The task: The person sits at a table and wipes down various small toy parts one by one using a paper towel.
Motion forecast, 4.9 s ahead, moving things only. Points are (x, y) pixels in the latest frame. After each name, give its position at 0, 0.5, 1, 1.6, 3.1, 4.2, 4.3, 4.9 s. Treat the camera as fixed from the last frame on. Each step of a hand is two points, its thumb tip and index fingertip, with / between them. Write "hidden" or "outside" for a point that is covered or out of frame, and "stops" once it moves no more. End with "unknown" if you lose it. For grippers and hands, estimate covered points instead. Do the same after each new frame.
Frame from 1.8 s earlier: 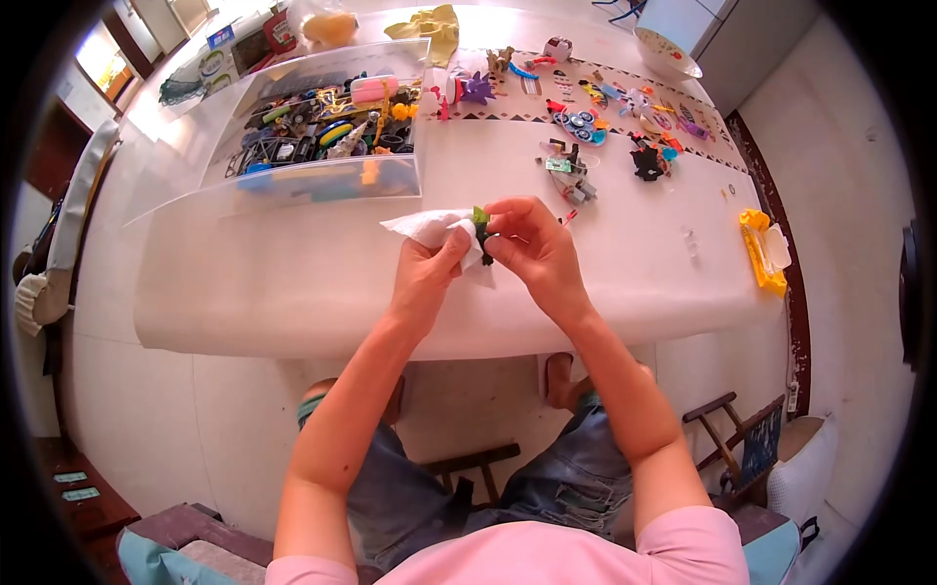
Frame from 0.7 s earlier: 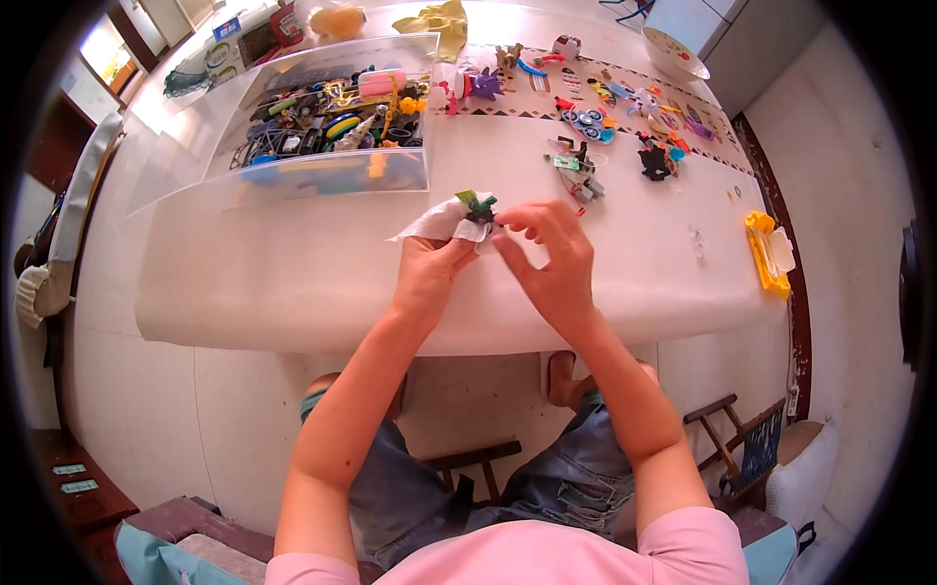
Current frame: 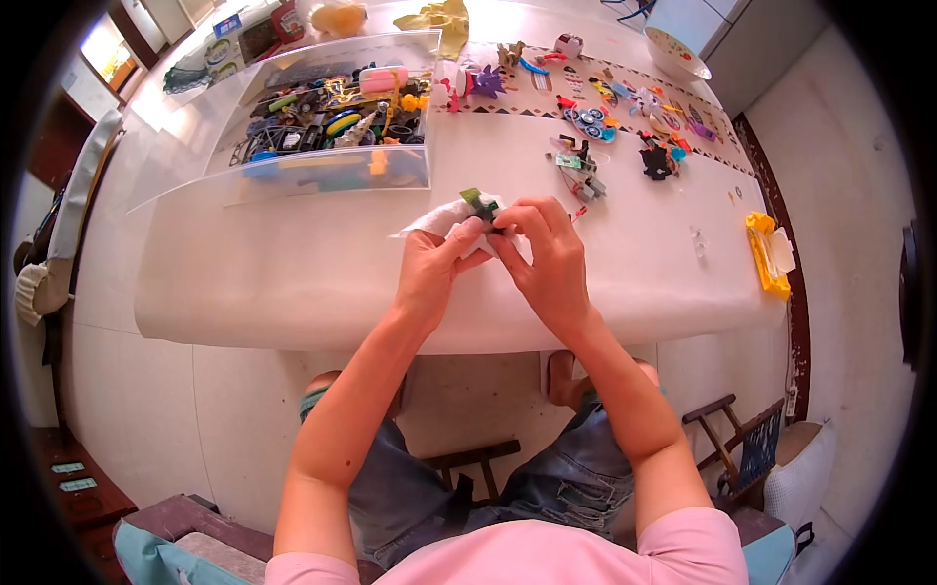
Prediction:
white paper towel: (444, 222) (456, 225) (440, 217) (456, 222) (463, 222) stops
green and black building-block toy: (483, 209) (466, 210) (490, 218) (495, 217) (495, 223) (491, 236) (489, 237) (496, 233)
small dark green wedge piece: hidden hidden (511, 219) (519, 218) hidden (502, 248) (500, 250) hidden
left hand: (475, 217)/(487, 206) (454, 210)/(468, 204) (489, 231)/(493, 212) (494, 236)/(491, 221) (494, 241)/(496, 216) (488, 246)/(489, 215) (490, 248)/(492, 216) (505, 250)/(501, 214)
right hand: (500, 239)/(508, 224) (504, 238)/(503, 221) (521, 222)/(533, 201) (541, 211)/(545, 194) (515, 224)/(524, 206) (511, 251)/(532, 248) (511, 252)/(531, 250) (515, 237)/(532, 221)

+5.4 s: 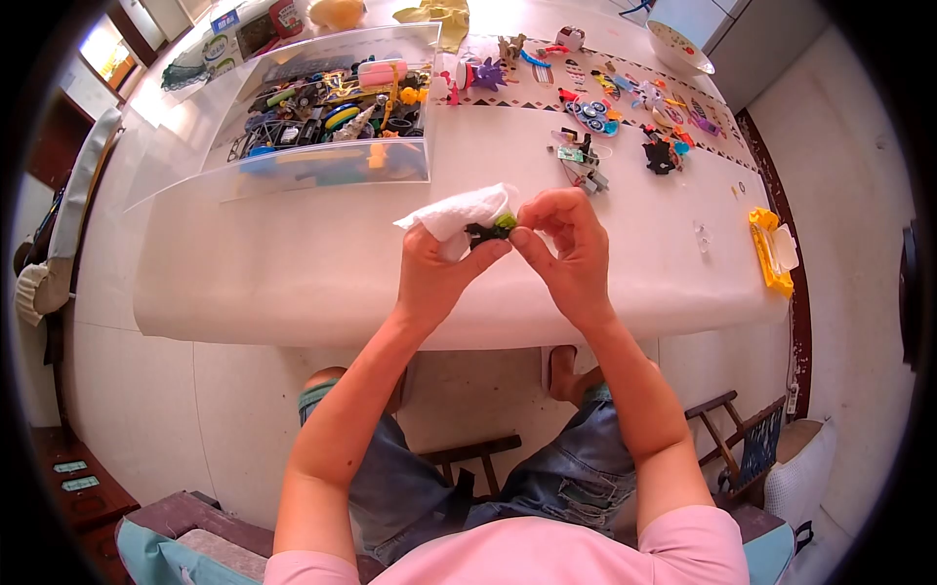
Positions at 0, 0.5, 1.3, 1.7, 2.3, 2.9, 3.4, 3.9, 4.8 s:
white paper towel: (457, 214) (459, 216) (457, 218) (457, 214) (454, 236) (466, 250) (467, 252) (459, 246) (460, 244)
small dark green wedge piece: hidden hidden hidden hidden (498, 243) (531, 246) (521, 238) (528, 233) (541, 223)
left hand: (503, 242)/(496, 212) (499, 239)/(497, 215) (501, 234)/(500, 218) (497, 236)/(496, 225) (492, 257)/(494, 244) (480, 249)/(492, 248) (487, 254)/(500, 251) (490, 255)/(500, 251) (479, 247)/(487, 254)
right hand: (515, 232)/(532, 211) (511, 230)/(530, 212) (517, 223)/(531, 206) (514, 227)/(524, 210) (516, 245)/(504, 226) (523, 255)/(530, 227) (516, 248)/(512, 222) (516, 254)/(510, 227) (563, 221)/(530, 215)

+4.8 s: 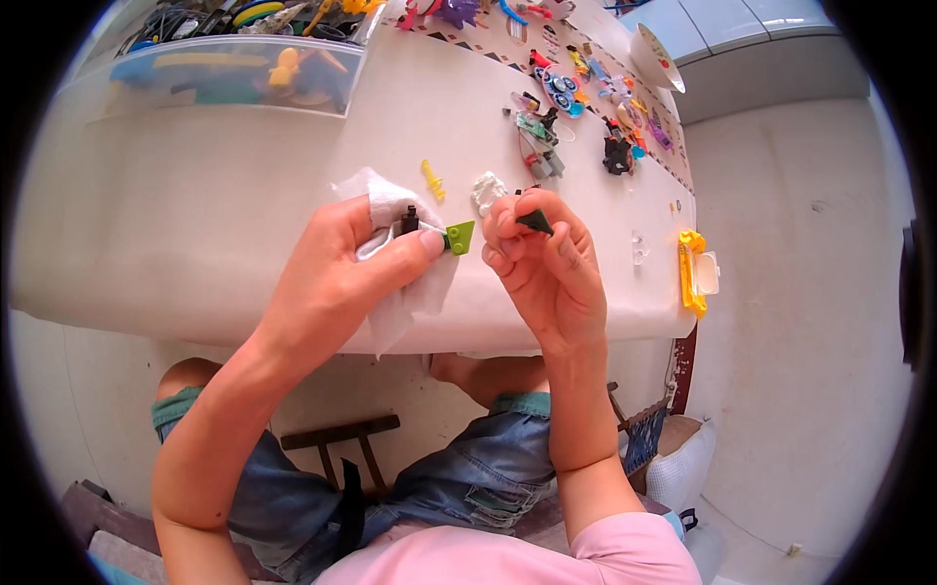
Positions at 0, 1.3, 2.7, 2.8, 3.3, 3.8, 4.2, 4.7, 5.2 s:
white paper towel: (398, 227) (408, 210) (427, 220) (422, 216) (411, 212) (417, 211) (424, 210) (437, 238) (426, 249)
green and black building-block toy: (436, 234) (425, 249) (458, 250) (464, 241) (460, 230) (459, 232) (460, 245) (490, 281) (494, 302)
small dark green wedge piece: (534, 221) (469, 254) (493, 247) (499, 243) hidden hidden hidden hidden hidden
left hand: (432, 239)/(434, 247) (446, 268)/(448, 244) (463, 274)/(470, 231) (466, 275)/(475, 230) (458, 257)/(459, 234) (444, 261)/(453, 234) (450, 266)/(463, 221) (462, 300)/(497, 252) (456, 308)/(506, 255)
right hand: (568, 227)/(518, 205) (468, 266)/(479, 236) (492, 249)/(512, 230) (506, 246)/(519, 226) (493, 237)/(514, 216) (477, 248)/(499, 230) (472, 255)/(507, 229) (488, 277)/(520, 306) (490, 302)/(533, 331)

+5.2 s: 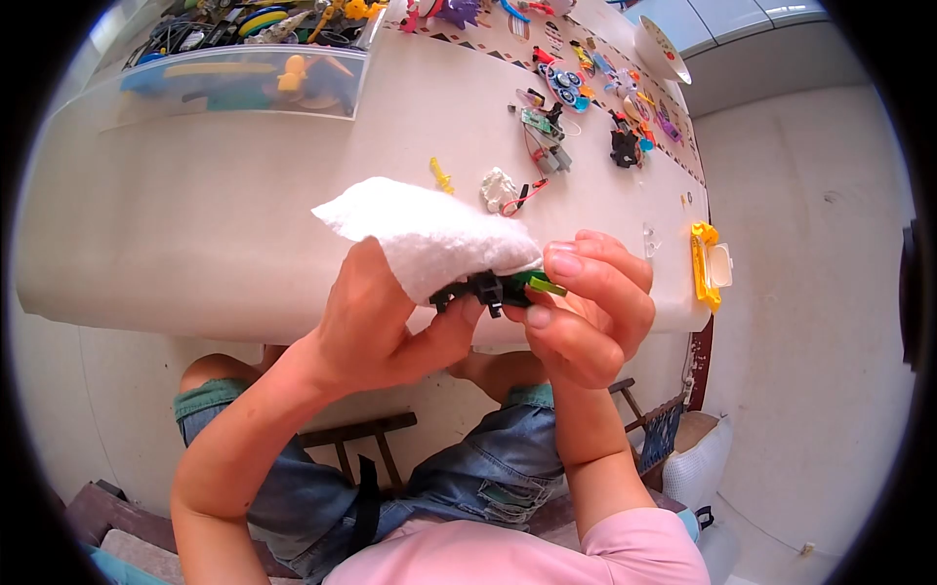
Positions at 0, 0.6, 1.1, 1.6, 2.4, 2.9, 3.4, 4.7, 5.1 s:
white paper towel: (429, 238) (413, 241) (433, 204) (455, 268) (451, 239) (435, 229) (402, 215) (312, 181) (363, 213)
green and black building-block toy: (496, 288) (515, 289) (485, 235) (488, 209) (470, 204) (469, 188) (453, 142) hidden hidden
thin yellow toy part: (441, 175) (441, 175) (441, 175) (441, 175) (441, 175) (441, 175) (441, 175) (432, 187) (414, 174)
left hand: (460, 296)/(506, 242) (422, 287)/(499, 244) (471, 262)/(486, 220) (459, 211)/(474, 236) (468, 219)/(464, 231) (455, 211)/(459, 204) (405, 203)/(415, 232) (308, 140)/(319, 142) (354, 178)/(377, 170)
right hand: (494, 289)/(533, 316) (491, 284)/(549, 295) (489, 243)/(540, 205) (503, 225)/(510, 184) (492, 226)/(500, 197) (498, 220)/(508, 198) (474, 168)/(488, 139) (464, 194)/(474, 184) (439, 189)/(446, 185)

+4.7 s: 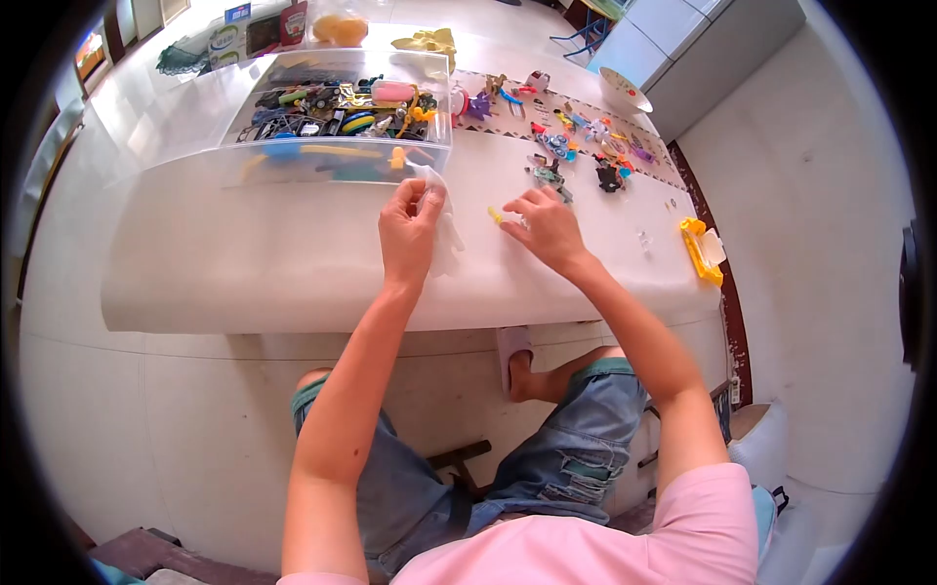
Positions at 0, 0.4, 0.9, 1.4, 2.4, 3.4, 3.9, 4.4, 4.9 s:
white paper towel: (441, 212) (465, 231) (489, 234) (486, 235) (494, 236) (498, 225) (501, 225) (495, 221) (474, 205)
thin yellow toy part: (496, 216) (489, 206) (500, 212) (513, 208) (514, 206) (494, 191) (513, 203) stops
left hand: (440, 190)/(440, 193) (459, 212)/(468, 209) (501, 215)/(496, 209) (501, 215)/(498, 213) (509, 215)/(506, 208) (501, 207)/(508, 205) (495, 218)/(507, 203) (488, 219)/(498, 202) (487, 198)/(490, 197)
right hand: (512, 221)/(517, 215) (502, 214)/(505, 213) (513, 218)/(515, 215) (524, 211)/(527, 200) (530, 207)/(532, 200) (533, 207)/(539, 200) (530, 203)/(528, 193) (527, 205)/(531, 207) (529, 207)/(534, 202)

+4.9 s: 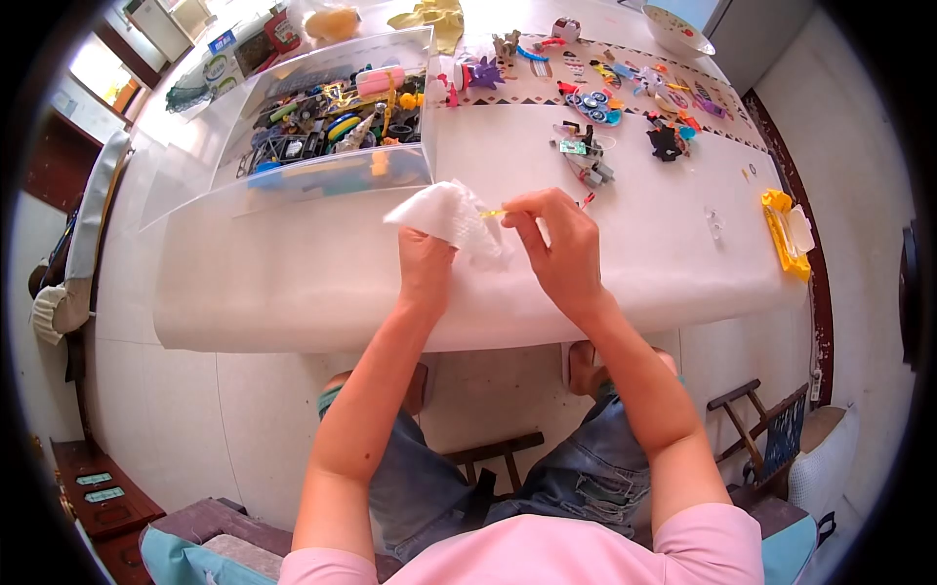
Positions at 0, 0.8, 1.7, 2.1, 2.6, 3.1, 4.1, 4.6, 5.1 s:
white paper towel: (447, 218) (481, 235) (477, 237) (480, 238) (454, 223) (411, 220) (402, 270) (388, 260) (390, 256)
thin yellow toy part: (492, 214) hidden hidden hidden (509, 181) hidden hidden hidden hidden
left hand: (460, 208)/(469, 203) (489, 226)/(498, 215) (483, 226)/(488, 218) (482, 227)/(489, 217) (455, 215)/(469, 198) (411, 222)/(422, 181) (421, 267)/(438, 239) (405, 259)/(422, 231) (410, 244)/(427, 219)
right hand: (512, 215)/(516, 209) (515, 213)/(516, 204) (513, 212)/(513, 202) (504, 216)/(515, 214) (525, 176)/(527, 173) (413, 66)/(412, 58) (445, 26)/(440, 26) (420, 35)/(419, 33) outside

